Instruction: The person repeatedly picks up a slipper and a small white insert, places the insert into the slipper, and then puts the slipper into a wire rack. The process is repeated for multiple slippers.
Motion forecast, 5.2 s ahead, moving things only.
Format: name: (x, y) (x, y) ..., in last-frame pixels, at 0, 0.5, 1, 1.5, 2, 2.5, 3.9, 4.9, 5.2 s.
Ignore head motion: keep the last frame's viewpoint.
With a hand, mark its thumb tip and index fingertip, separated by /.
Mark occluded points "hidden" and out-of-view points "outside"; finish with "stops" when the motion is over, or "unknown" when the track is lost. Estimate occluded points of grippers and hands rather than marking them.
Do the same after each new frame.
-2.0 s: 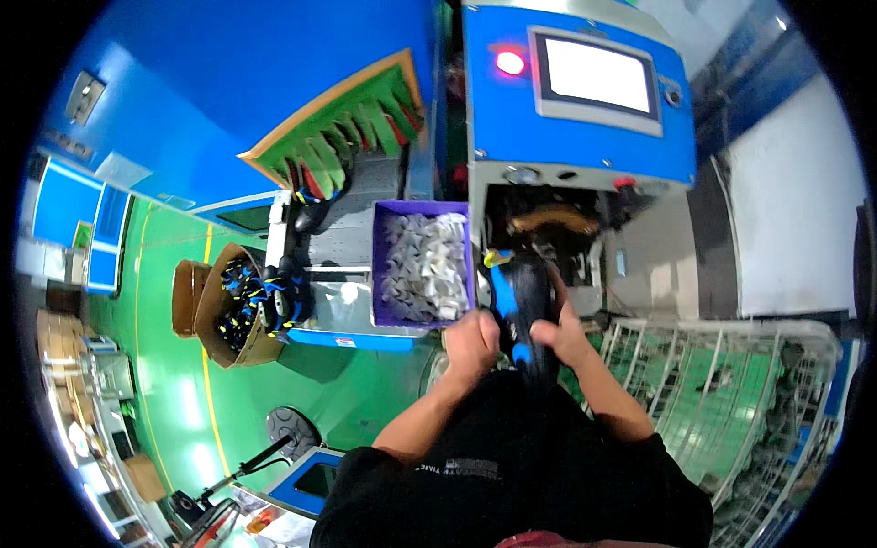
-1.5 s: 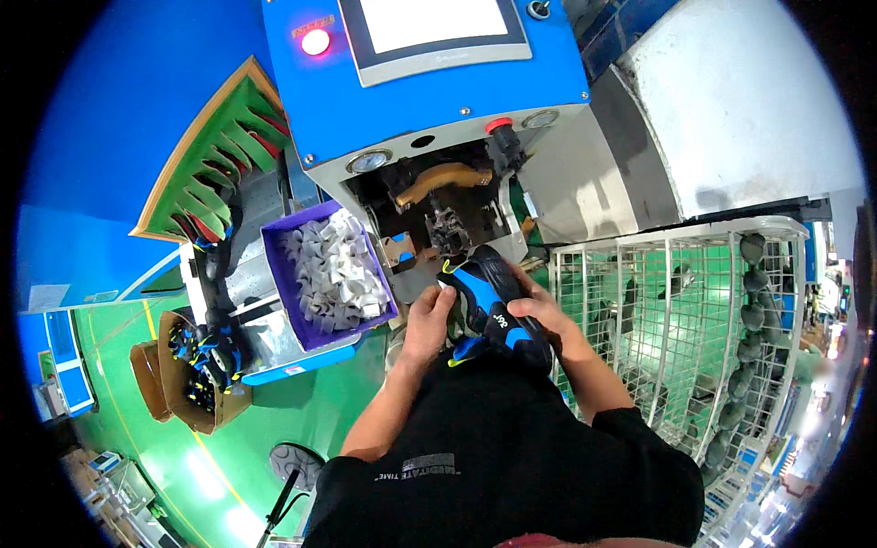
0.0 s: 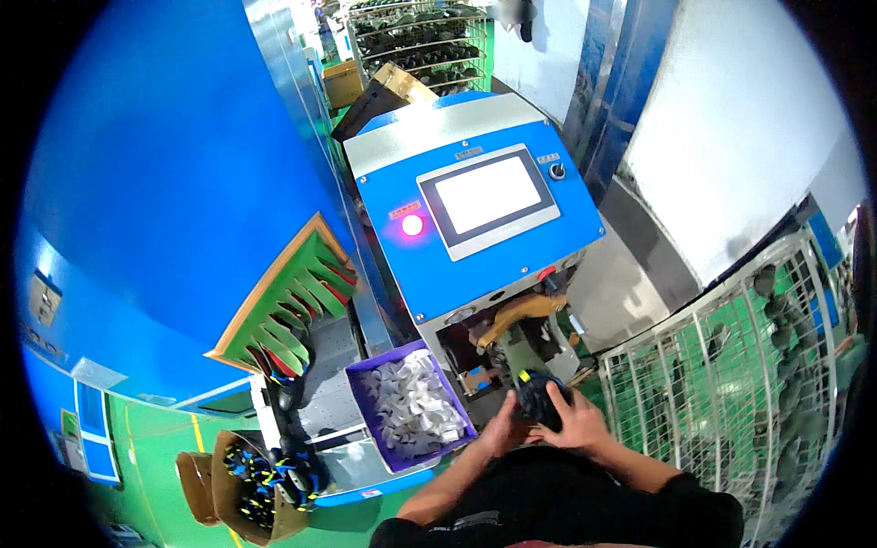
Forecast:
black and blue shoe: (540, 399) (523, 453) (579, 429) (583, 427) (336, 463) stops
black and blue shoe: (286, 388) (286, 388) (286, 388) (286, 388) (286, 388) (281, 391) (571, 415) (519, 356) (520, 350)
green shoe last: (521, 356) (514, 376) (793, 471) (783, 489) hidden hidden hidden hidden hidden
small white insert: hidden hidden hidden hidden hidden hidden hidden (495, 399) (432, 423)
left hand: (511, 391)/(541, 405) (503, 431)/(503, 436) (560, 410)/(536, 405) (546, 416)/(535, 412) (353, 483)/(350, 487) (296, 415)/(275, 398) (525, 441)/(529, 455) (501, 393)/(506, 403) (442, 419)/(433, 424)
right hand: (539, 430)/(552, 383) (519, 402)/(522, 369) (770, 487)/(788, 491) (782, 493)/(790, 490) (640, 357)/(637, 341) (455, 329)/(458, 289) (574, 417)/(555, 384) (517, 364)/(523, 316) (519, 363)/(527, 322)

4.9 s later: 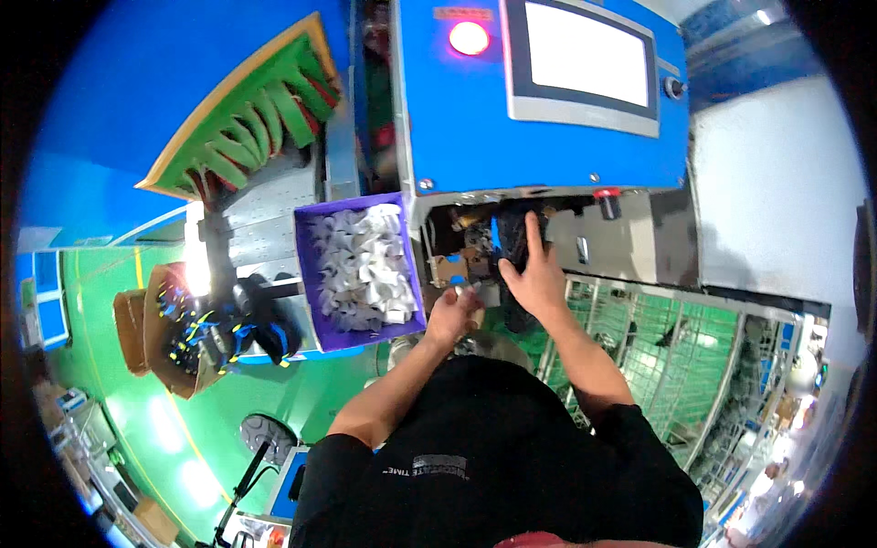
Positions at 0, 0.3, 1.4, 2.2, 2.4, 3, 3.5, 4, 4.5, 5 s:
black and blue shoe: (269, 319) (269, 319) (269, 319) (269, 319) (269, 319) (269, 319) (317, 505) hidden hidden hidden
black and blue shoe: (517, 263) (520, 256) (517, 372) (547, 352) (524, 371) (246, 322) (313, 520) hidden hidden hidden
black and blue shoe: hidden hidden hidden hidden hidden (277, 190) (277, 190) (277, 190) (279, 193) (318, 321)
green shoe last: hidden hidden (671, 406) (705, 533) hidden hidden hidden hidden hidden hidden
small white insert: (462, 292) (382, 296) hidden hidden hidden hidden hidden hidden hidden hidden
left hand: (472, 288)/(471, 300) (396, 296)/(383, 297) (491, 324)/(492, 332) (523, 332)/(508, 331) (461, 354)/(462, 349) (303, 339)/(292, 337) (349, 505)/(341, 509) (290, 370)/(288, 367) (303, 203)/(275, 197) (370, 376)/(334, 342)
right hand: (505, 265)/(536, 215) (507, 264)/(537, 223) (636, 433)/(661, 411) (657, 529)/(657, 529) (665, 522)/(667, 525) (610, 305)/(611, 291) (513, 241)/(509, 224) (455, 172)/(468, 125) (472, 218)/(496, 172) (361, 344)/(395, 269)

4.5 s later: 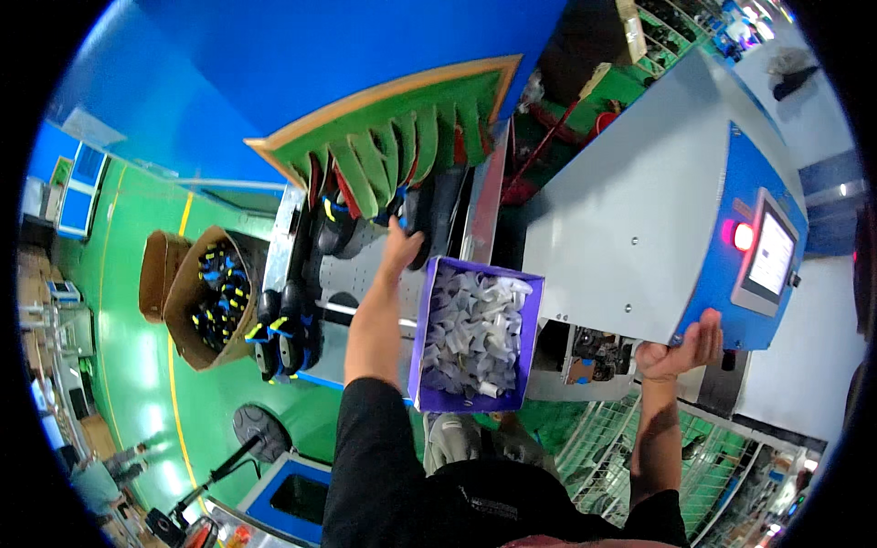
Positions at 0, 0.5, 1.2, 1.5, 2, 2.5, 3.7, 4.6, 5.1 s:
black and blue shoe: (407, 219) (507, 401) (629, 455) (616, 454) (656, 397) (631, 372) (539, 424) (409, 351) (348, 339)
green shoe last: hidden hidden (603, 411) (577, 433) hidden hidden (631, 397) hidden hidden
small white insert: hidden hidden (606, 393) (578, 418) (544, 396) (481, 361) hidden hidden hidden
left hand: (420, 236)/(388, 216) (484, 448)/(460, 410) (574, 407)/(571, 409) (579, 422)/(575, 427) (549, 405)/(531, 392) (493, 368)/(465, 352) (541, 396)/(538, 403) (368, 421)/(367, 390) (348, 282)/(334, 271)
right hand: (659, 348)/(695, 322) (509, 425)/(562, 363) (645, 437)/(632, 409) (611, 457)/(612, 413) (638, 389)/(680, 353) (614, 366)/(652, 333) (624, 425)/(631, 390) (750, 456)/(748, 455) (680, 342)/(705, 299)

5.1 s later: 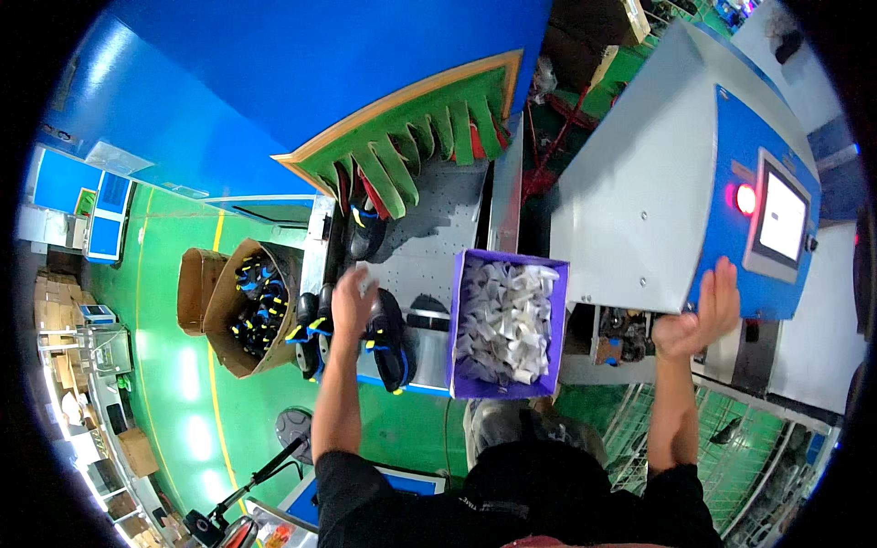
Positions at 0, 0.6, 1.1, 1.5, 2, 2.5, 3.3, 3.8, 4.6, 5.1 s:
black and blue shoe: (364, 230) (400, 236) (623, 432) (650, 439) (676, 386) (655, 355) (628, 444) (582, 415) (537, 411) (370, 337)
green shoe last: hidden (383, 234) (581, 391) (611, 417) hidden hidden (644, 368) (678, 397) (784, 459) hidden
small white insert: hidden (379, 218) (581, 377) (599, 380) (617, 383) (595, 365) hidden hidden hidden hidden
left hand: (377, 285)/(363, 276) (415, 265)/(398, 253) (591, 453)/(595, 414) (607, 445)/(594, 453) (620, 390)/(615, 388) (598, 365)/(593, 377) (614, 401)/(617, 428) (587, 394)/(580, 397) (510, 421)/(510, 403) (412, 385)/(400, 376)
right hand: (691, 315)/(712, 269) (677, 314)/(698, 273) (634, 416)/(611, 407) (648, 438)/(649, 390) (671, 377)/(694, 339) (641, 342)/(668, 306) (625, 465)/(645, 433) (678, 436)/(690, 406) (778, 481)/(777, 481) (722, 384)/(716, 372)

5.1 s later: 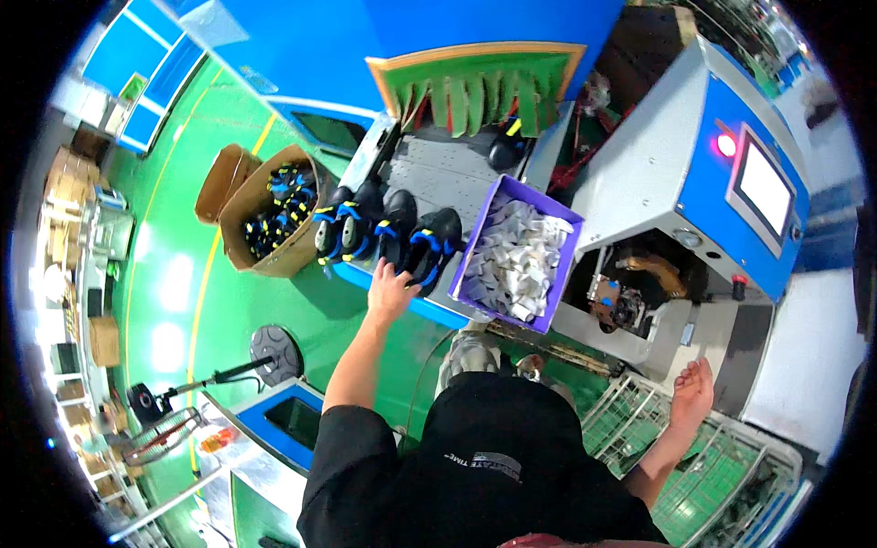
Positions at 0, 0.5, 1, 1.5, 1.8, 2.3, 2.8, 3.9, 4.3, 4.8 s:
black and blue shoe: (433, 248) (356, 383) (265, 527) hidden hidden hidden hidden hidden hidden hidden
black and blue shoe: (395, 233) (343, 373) (261, 521) hidden hidden hidden hidden hidden hidden hidden
black and blue shoe: (508, 145) (508, 145) (508, 145) (508, 145) (508, 145) (523, 209) (659, 338) (672, 308) (668, 300) (638, 337)
green shoe last: hidden hidden hidden hidden hidden hidden (589, 292) hidden hidden (640, 316)
small white insert: hidden hidden hidden hidden hidden hidden hidden (606, 331) (531, 276) hidden
left hand: (416, 291)/(408, 280) (366, 402)/(355, 397) (278, 496)/(285, 502) (489, 181)/(470, 166) (508, 174)/(490, 154) (488, 251)/(481, 232) (571, 296)/(560, 306) (611, 321)/(605, 330) (544, 287)/(536, 290) (599, 325)/(603, 362)
right hand: (705, 370)/(701, 359) (648, 311)/(648, 297) (656, 283)/(654, 265) (696, 239)/(719, 215) (683, 254)/(715, 231) (591, 278)/(634, 246) (630, 343)/(648, 306) (632, 312)/(674, 285) (634, 307)/(677, 287) (601, 388)/(628, 369)

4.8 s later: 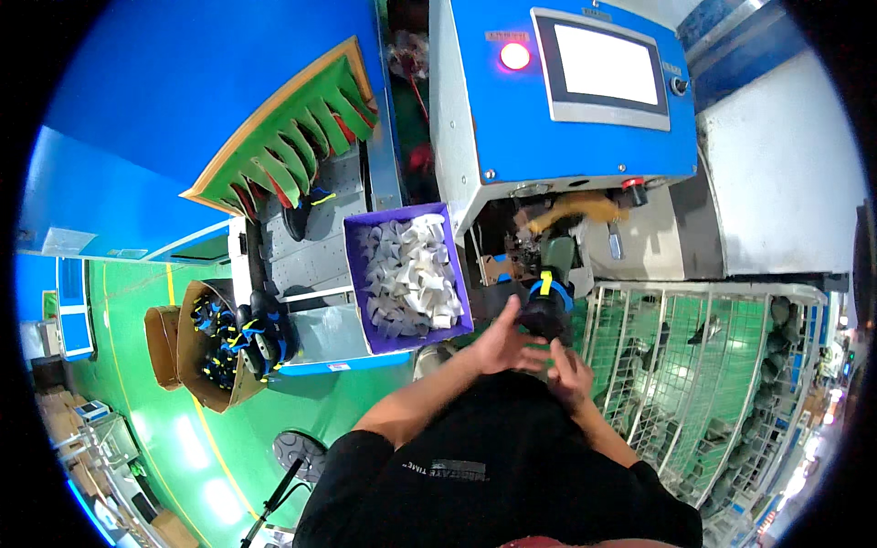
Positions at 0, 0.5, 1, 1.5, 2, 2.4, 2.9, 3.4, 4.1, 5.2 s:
black and blue shoe: (544, 310) (575, 315) (536, 373) (523, 336) (501, 331) (303, 321) (307, 336) stops
black and blue shoe: (297, 215) (297, 215) (297, 215) (297, 215) (297, 215) (297, 215) (297, 215) (315, 234) (549, 357) (569, 266)
green shoe last: (556, 255) (556, 255) (541, 283) (707, 341) (772, 378) hidden hidden hidden hidden hidden
green shoe last: hidden hidden hidden hidden hidden hidden hidden (302, 206) (498, 335) hidden
small white insert: hidden hidden hidden hidden hidden hidden hidden (296, 188) (480, 325) (526, 281)
left hand: (515, 297)/(546, 322) (547, 292)/(547, 295) (507, 365)/(505, 350) (499, 326)/(483, 317) (451, 317)/(446, 327) (324, 369)/(317, 370) (308, 255)/(280, 245) (324, 280)/(335, 272) (521, 369)/(514, 354) (528, 283)/(531, 289)
right hand: (557, 349)/(570, 319) (557, 346)/(571, 314) (551, 320)/(550, 284) (717, 382)/(710, 348) (774, 384)/(772, 375) (713, 284)/(707, 276) (515, 199)/(524, 150) (498, 206)/(521, 161) (557, 322)/(529, 333) (556, 268)/(575, 217)

